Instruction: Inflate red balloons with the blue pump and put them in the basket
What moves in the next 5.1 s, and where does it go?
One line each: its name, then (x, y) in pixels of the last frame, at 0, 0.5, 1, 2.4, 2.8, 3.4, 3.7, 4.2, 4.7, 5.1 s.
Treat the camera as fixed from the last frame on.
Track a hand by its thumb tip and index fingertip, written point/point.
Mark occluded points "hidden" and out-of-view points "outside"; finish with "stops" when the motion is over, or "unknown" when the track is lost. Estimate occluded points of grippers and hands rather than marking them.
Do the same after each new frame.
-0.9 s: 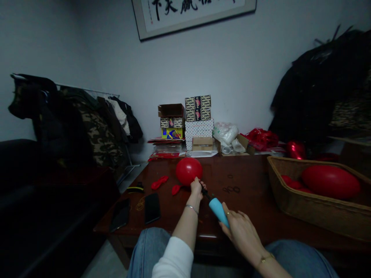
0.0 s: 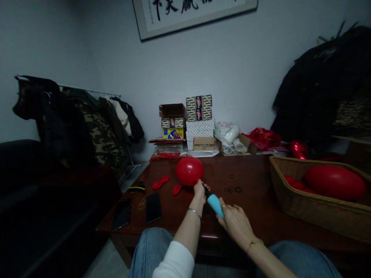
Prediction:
red balloon: (190, 171) (191, 174) (193, 175) (194, 177) (195, 177) (196, 177) (203, 178) (203, 191) (198, 190) (196, 190)
blue hand pump: (217, 208) (219, 210) (222, 213) (253, 204) (254, 204) (251, 209) stops
left hand: (200, 178)/(202, 183) (202, 182)/(204, 185) (203, 183)/(204, 185) (202, 189)/(204, 193) (202, 191)/(203, 194) (201, 188)/(203, 194) (203, 190)/(201, 197) (193, 187)/(191, 186) (191, 184)/(194, 182) (190, 189)/(191, 183)
right hand: (222, 214)/(220, 201) (223, 218)/(221, 204) (226, 222)/(224, 207) (253, 208)/(256, 200) (254, 209)/(259, 200) (220, 197)/(218, 181) (205, 198)/(202, 179) (202, 199)/(200, 180) (204, 196)/(207, 176) (195, 200)/(198, 181)

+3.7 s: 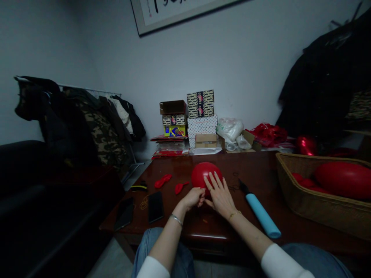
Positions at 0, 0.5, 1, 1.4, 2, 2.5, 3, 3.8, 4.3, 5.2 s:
red balloon: (206, 177) (206, 191) (201, 190) (198, 189) (199, 194) (197, 192) (198, 197) (200, 190) (200, 195) (197, 194)
left hand: (206, 189)/(204, 197) (195, 186)/(192, 185) (193, 184)/(196, 182) (192, 188)/(193, 182) (196, 192)/(201, 186) (194, 185)/(192, 183) (197, 188)/(200, 182) (197, 189)/(195, 188) (195, 190)/(200, 184) (196, 187)/(201, 182)
right hand: (208, 198)/(205, 178) (205, 199)/(203, 179) (207, 196)/(209, 175) (197, 200)/(201, 180) (200, 201)/(206, 173) (196, 200)/(201, 178) (200, 203)/(201, 179) (197, 193)/(206, 176) (201, 199)/(205, 176) (194, 199)/(206, 171)

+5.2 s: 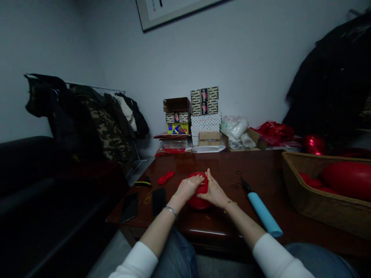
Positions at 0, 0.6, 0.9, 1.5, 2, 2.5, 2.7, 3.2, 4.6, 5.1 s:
left hand: (199, 184)/(204, 179) (201, 182)/(203, 178) (200, 183)/(202, 179) (202, 184)/(204, 179) (204, 185)/(205, 180) (203, 184)/(205, 181) (203, 185)/(205, 181) (205, 187)/(209, 183) (193, 188)/(199, 182) (192, 187)/(195, 187)
right hand: (198, 195)/(209, 168) (222, 208)/(219, 200) (219, 210)/(215, 208) (220, 195)/(217, 195) (208, 180)/(206, 180) (210, 182)/(207, 184) (209, 189)/(209, 195) (211, 179)/(207, 173) (198, 186)/(193, 177) (197, 186)/(191, 183)

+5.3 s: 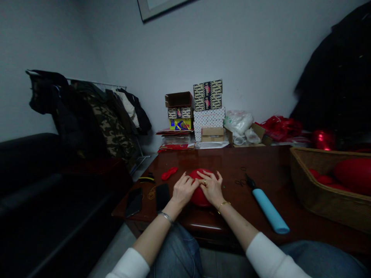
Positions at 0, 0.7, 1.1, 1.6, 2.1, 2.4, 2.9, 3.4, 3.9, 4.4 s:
red balloon: (201, 189) (200, 193) (197, 196) (198, 196) stops
left hand: (195, 183)/(199, 182) (191, 178)/(192, 181) (184, 178)/(186, 185) (196, 179)/(191, 166) (201, 181)/(198, 181) (200, 182)/(198, 183) (201, 184)/(198, 185) (200, 182)/(196, 182) (198, 178)/(193, 180) (200, 181)/(198, 183)
right hand: (201, 183)/(195, 181) (198, 182)/(197, 186) (198, 180)/(197, 187) (199, 181)/(195, 179) (199, 182)/(195, 177) (204, 180)/(199, 169) (204, 180)/(200, 181) (207, 184)/(211, 188) (213, 177)/(208, 180) (207, 173)/(204, 166)

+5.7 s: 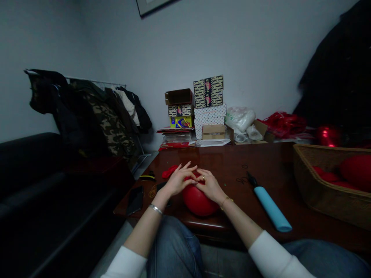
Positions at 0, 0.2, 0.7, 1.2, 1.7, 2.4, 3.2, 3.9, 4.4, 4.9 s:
left hand: (197, 183)/(197, 182) (195, 186)/(195, 184) (195, 189)/(196, 188) (193, 189)/(196, 188) (188, 184)/(190, 185) (199, 190)/(198, 173) (195, 175)/(199, 173) (195, 176)/(199, 174) (194, 176)/(198, 173) (197, 183)/(201, 180)
right hand: (194, 183)/(193, 182) (192, 186)/(193, 186) (191, 188)/(194, 189) (195, 188)/(194, 188) (196, 185)/(192, 184) (197, 182)/(194, 179) (197, 179)/(196, 178) (198, 180)/(197, 179) (201, 179)/(200, 176) (197, 200)/(201, 173)

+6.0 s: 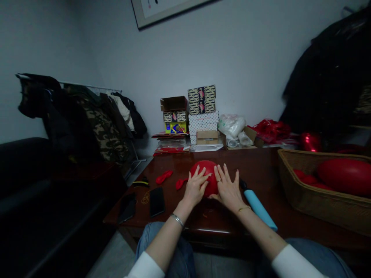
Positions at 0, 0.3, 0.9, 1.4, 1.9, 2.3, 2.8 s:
red balloon: (206, 178) (218, 174) (244, 166) (272, 161) (307, 156) (338, 158) (348, 162)
left hand: (207, 182)/(211, 176) (217, 179)/(223, 173) (244, 172)/(251, 166) (273, 167)/(281, 161) (307, 161)/(318, 157) (338, 165)/(354, 157) (343, 169)/(361, 162)

